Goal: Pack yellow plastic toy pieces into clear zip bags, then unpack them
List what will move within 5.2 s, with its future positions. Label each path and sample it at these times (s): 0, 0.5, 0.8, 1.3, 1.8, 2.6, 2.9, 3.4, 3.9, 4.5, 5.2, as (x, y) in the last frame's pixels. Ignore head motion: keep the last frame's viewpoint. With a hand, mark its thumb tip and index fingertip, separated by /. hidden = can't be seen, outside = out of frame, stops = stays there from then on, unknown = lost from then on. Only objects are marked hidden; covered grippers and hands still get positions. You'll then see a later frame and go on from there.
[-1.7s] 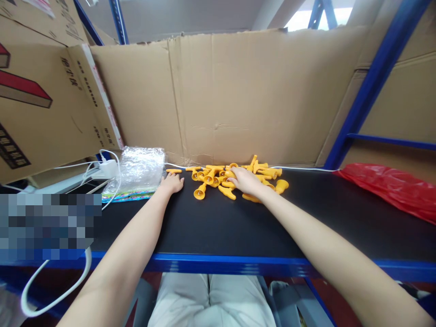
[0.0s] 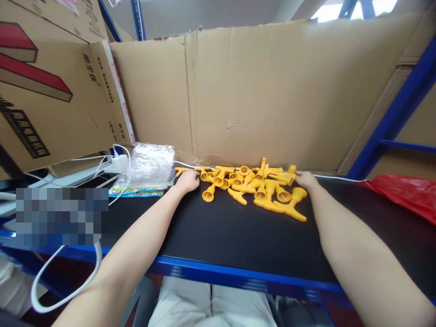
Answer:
yellow T-shaped toy handle: hidden hidden hidden hidden hidden (266, 168) (255, 180) (243, 174) (231, 172) stops
left hand: (198, 178)/(201, 176) (197, 177)/(201, 175) (198, 176)/(201, 175) (197, 173)/(201, 172) (199, 172)/(203, 171) (254, 202)/(253, 182) (251, 200)/(247, 194) (235, 179)/(236, 178) (223, 175)/(230, 174) (228, 179)/(227, 180) (228, 178)/(229, 178)
right hand: (293, 178)/(290, 175) (298, 180)/(293, 178) (294, 183)/(292, 181) (285, 176)/(292, 185) (283, 178)/(288, 186) (271, 145)/(269, 162) (259, 151)/(260, 170) (252, 155)/(256, 173) (236, 172)/(238, 170) (234, 180)/(234, 178) (236, 180)/(236, 177)

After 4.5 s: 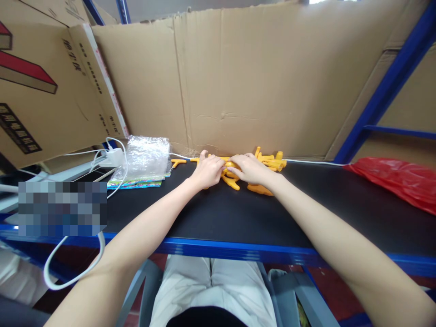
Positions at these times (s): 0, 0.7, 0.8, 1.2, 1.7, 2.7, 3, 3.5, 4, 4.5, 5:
yellow T-shaped toy handle: (224, 160) (224, 159) (226, 161) (219, 160) (219, 159) (219, 159) (219, 159) (218, 160) (201, 150) (184, 148) (179, 160)
left hand: (223, 167)/(223, 169) (223, 167)/(224, 166) (221, 164)/(224, 162) (217, 165)/(218, 154) (215, 166)/(216, 155) (216, 166)/(217, 155) (216, 167)/(218, 156) (216, 165)/(217, 155) (200, 158)/(204, 153) (187, 159)/(188, 148) (181, 169)/(186, 159)
right hand: (229, 168)/(229, 166) (231, 168)/(231, 166) (233, 165)/(231, 163) (236, 163)/(234, 158) (235, 165)/(234, 162) (234, 167)/(234, 161) (233, 166)/(236, 168) (234, 167)/(234, 165) (235, 167)/(233, 163) (230, 174)/(230, 170) (230, 175)/(229, 173)

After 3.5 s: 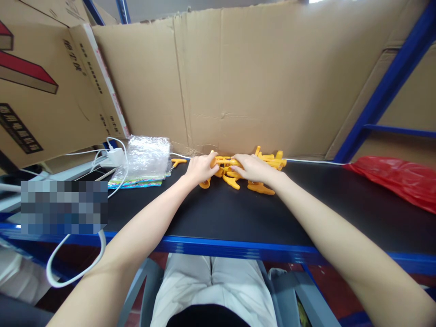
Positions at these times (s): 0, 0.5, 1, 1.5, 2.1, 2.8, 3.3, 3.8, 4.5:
yellow plastic toy cone: (234, 163) hidden hidden hidden hidden hidden (295, 142) (289, 149) (284, 155)
yellow T-shaped toy handle: (218, 159) (201, 149) (184, 147) (179, 159) stops
left hand: (216, 165)/(217, 154) (200, 158)/(204, 153) (187, 158)/(189, 148) (181, 168)/(186, 158) (197, 169)/(193, 166) (195, 169)/(189, 167) (195, 170)/(190, 168) (199, 159)/(201, 158) (203, 159)/(208, 161)
right hand: (234, 167)/(234, 164) (235, 166)/(233, 162) (230, 173)/(230, 170) (230, 175)/(229, 172) (231, 175)/(230, 173) (230, 173)/(230, 173) (287, 148)/(291, 146) unknown

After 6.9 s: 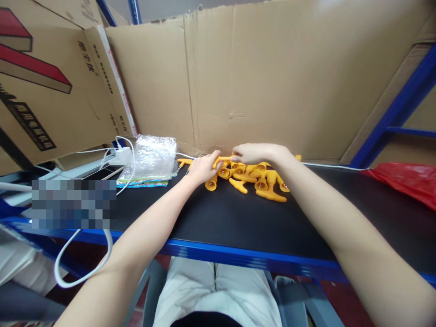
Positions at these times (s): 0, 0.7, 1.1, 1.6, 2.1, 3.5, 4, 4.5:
yellow plastic toy cone: (236, 158) (235, 156) (235, 157) (235, 156) (236, 156) (238, 157) (261, 144) hidden
right hand: (234, 159)/(237, 163) (235, 160)/(234, 158) (238, 161)/(235, 161) (236, 163)/(236, 162) (237, 163)/(238, 161) (239, 164)/(240, 161) (258, 151)/(260, 147) unknown

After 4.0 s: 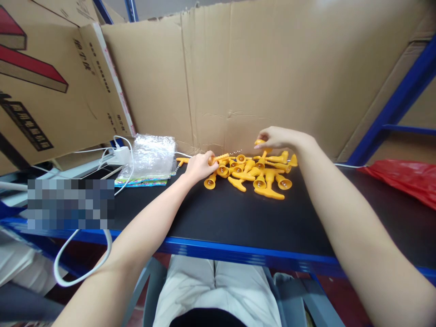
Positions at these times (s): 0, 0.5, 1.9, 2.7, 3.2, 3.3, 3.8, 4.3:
yellow plastic toy cone: (260, 143) hidden (306, 150) (305, 152) (305, 153) (294, 154) (295, 154) (305, 158)
yellow T-shaped toy handle: (216, 159) (215, 159) (188, 145) (186, 160) (190, 161) stops
left hand: (215, 163)/(213, 158) (215, 163)/(213, 158) (191, 156)/(196, 148) (191, 165)/(190, 165) (194, 169)/(195, 165) stops

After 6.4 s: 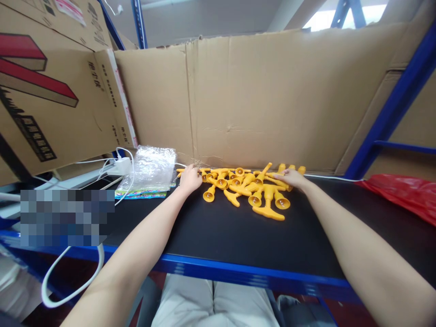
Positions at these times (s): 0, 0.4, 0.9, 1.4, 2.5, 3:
yellow toy horn with handle: hidden (263, 166) (262, 161) (227, 169) (231, 173) (231, 173)
left hand: (198, 175)/(200, 172) (204, 173)/(208, 172) (222, 176)/(227, 164) (223, 176)/(223, 163) (223, 180)/(223, 172) (224, 179)/(223, 172)

